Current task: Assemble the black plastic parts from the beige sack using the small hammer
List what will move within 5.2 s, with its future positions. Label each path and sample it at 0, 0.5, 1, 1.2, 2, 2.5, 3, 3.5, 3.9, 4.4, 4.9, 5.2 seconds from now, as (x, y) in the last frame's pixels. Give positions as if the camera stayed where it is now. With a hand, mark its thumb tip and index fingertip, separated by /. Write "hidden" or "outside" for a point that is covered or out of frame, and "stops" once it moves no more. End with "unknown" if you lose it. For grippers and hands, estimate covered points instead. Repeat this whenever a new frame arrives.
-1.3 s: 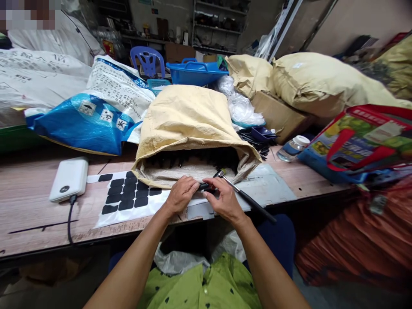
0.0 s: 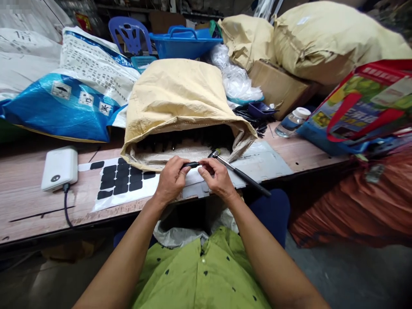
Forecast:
small hammer with black handle: (239, 173) (239, 173) (239, 173) (239, 173) (231, 166) (219, 170) (206, 177) (229, 167) (242, 176) stops
left hand: (190, 168)/(194, 167) (191, 219)/(193, 212) (177, 145)/(174, 145) (169, 144)/(166, 143) (195, 173)/(195, 169) (194, 174)/(196, 170) (194, 174)/(195, 172) (192, 168)/(194, 174) (192, 168)/(193, 176) (194, 173)/(196, 172) (190, 166)/(192, 176) (190, 169)/(193, 170)
right hand: (199, 168)/(198, 165) (204, 167)/(202, 165) (205, 165)/(202, 168) (207, 165)/(203, 168) (230, 166)/(229, 163) (222, 174)/(214, 165) (213, 179)/(203, 171) (229, 166)/(224, 160) (197, 173)/(194, 168) (199, 174)/(199, 176) (192, 182)/(194, 177) (195, 176)/(197, 178)

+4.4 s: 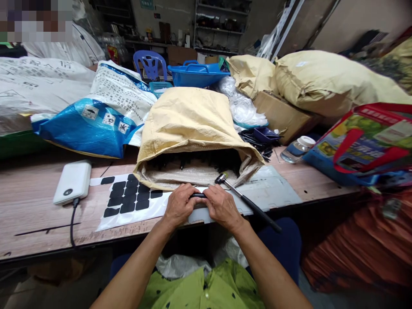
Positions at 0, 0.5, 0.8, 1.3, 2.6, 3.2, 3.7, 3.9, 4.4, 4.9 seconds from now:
small hammer with black handle: (247, 202) (247, 202) (247, 202) (247, 202) (247, 202) (247, 202) (247, 202) (247, 202) (247, 202) (237, 192)
left hand: (201, 196)/(202, 195) (197, 189)/(198, 199) (197, 192)/(200, 193) (199, 198)/(199, 192) (201, 200)/(198, 198) (202, 202)/(200, 200) (195, 253)/(195, 251) (206, 220)/(205, 222) (184, 166)/(180, 167) (200, 197)/(198, 192)
right hand: (205, 197)/(204, 200) (198, 205)/(200, 200) (202, 200)/(204, 202) (204, 199)/(202, 196) (205, 201)/(204, 197) (210, 204)/(205, 194) (218, 198)/(212, 189) (217, 198)/(211, 190) (218, 194)/(213, 190) (233, 190)/(232, 183)

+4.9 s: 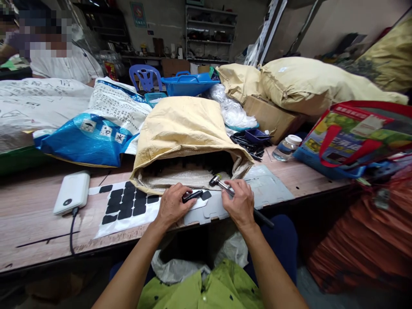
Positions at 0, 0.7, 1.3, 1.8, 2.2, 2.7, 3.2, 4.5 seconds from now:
small hammer with black handle: (230, 192) (213, 195) (211, 192) (237, 200) stops
left hand: (194, 199)/(192, 194) (193, 198)/(193, 193) (192, 197)/(193, 193) (191, 193)/(193, 194) (192, 196)/(194, 193) (189, 195)/(190, 197) (188, 194)/(189, 203) (197, 250)/(199, 251)
right hand: (225, 190)/(223, 183) (215, 200)/(207, 189) (214, 196)/(206, 186) (213, 193)/(208, 182) (196, 196)/(194, 192) (193, 198)/(195, 202) (196, 203)/(197, 200) (204, 197)/(199, 197)

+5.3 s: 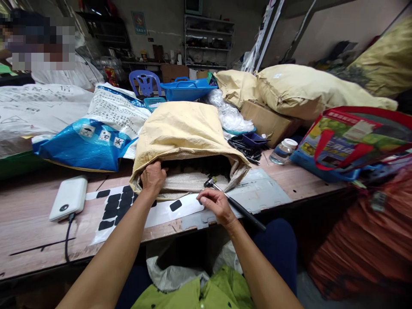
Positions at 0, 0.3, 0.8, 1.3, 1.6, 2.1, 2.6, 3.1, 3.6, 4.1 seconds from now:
small hammer with black handle: (236, 204) (236, 204) (226, 195) (211, 200) (206, 204) (212, 197) (222, 198) (233, 206) stops
black plastic part: hidden (177, 181) (190, 201) (188, 201) (187, 201) (189, 201) (192, 200) (190, 201) stops
left hand: (166, 168)/(162, 165) (173, 186)/(174, 181) (191, 203)/(190, 197) (191, 203)/(192, 198) (190, 202)/(192, 198) (189, 203)/(191, 198) (187, 198)/(189, 201) (187, 197)/(186, 205) (186, 198)/(184, 209) (184, 196)/(183, 211)
right hand: (201, 199)/(198, 200) (204, 197)/(200, 198) (224, 195)/(223, 192) (216, 207)/(208, 195) (213, 211)/(203, 199) (216, 203)/(209, 191) (216, 198)/(212, 188) (191, 203)/(195, 205) (189, 206)/(195, 207) (188, 209)/(193, 207)

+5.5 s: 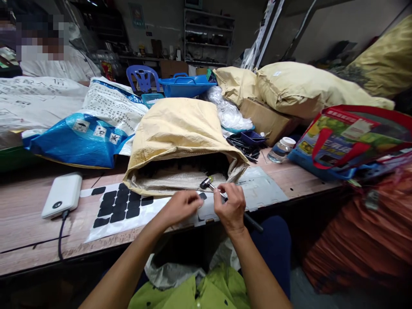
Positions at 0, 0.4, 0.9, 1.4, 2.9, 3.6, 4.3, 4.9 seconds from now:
small hammer with black handle: (227, 199) (222, 198) (222, 192) (207, 200) (229, 203) stops
black plastic part: hidden hidden (189, 199) (188, 198) (185, 201) (185, 200) (190, 231) hidden
left hand: (203, 202)/(199, 209) (203, 171)/(199, 169) (187, 203)/(189, 198) (187, 202)/(190, 198) (189, 203)/(188, 200) (191, 204)/(190, 201) (177, 213)/(184, 199) (190, 202)/(191, 202)
right hand: (215, 191)/(215, 193) (214, 193)/(216, 194) (219, 191)/(217, 190) (208, 205)/(201, 191) (191, 204)/(187, 200) (189, 205)/(189, 207) (187, 235)/(190, 236) (200, 221)/(198, 218)

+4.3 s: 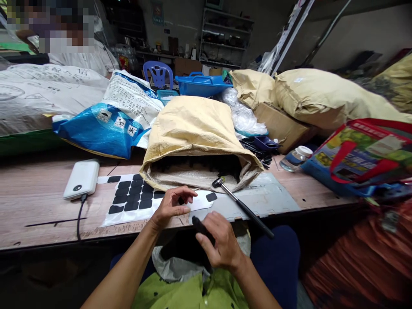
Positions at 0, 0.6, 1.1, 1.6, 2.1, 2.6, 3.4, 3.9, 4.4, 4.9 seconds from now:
small hammer with black handle: (243, 206) (243, 206) (233, 198) (231, 195) (223, 198) (218, 200) (243, 207) stops
left hand: (192, 210)/(197, 196) (203, 200)/(203, 201) unknown
right hand: (199, 232)/(201, 233) (212, 220)/(209, 217) (227, 193)/(229, 193) (228, 193)/(228, 192) (226, 201)/(221, 189) (219, 205)/(212, 193) (212, 197)/(210, 184) (204, 196)/(202, 190) (201, 201)/(202, 201) (202, 204)/(203, 192)

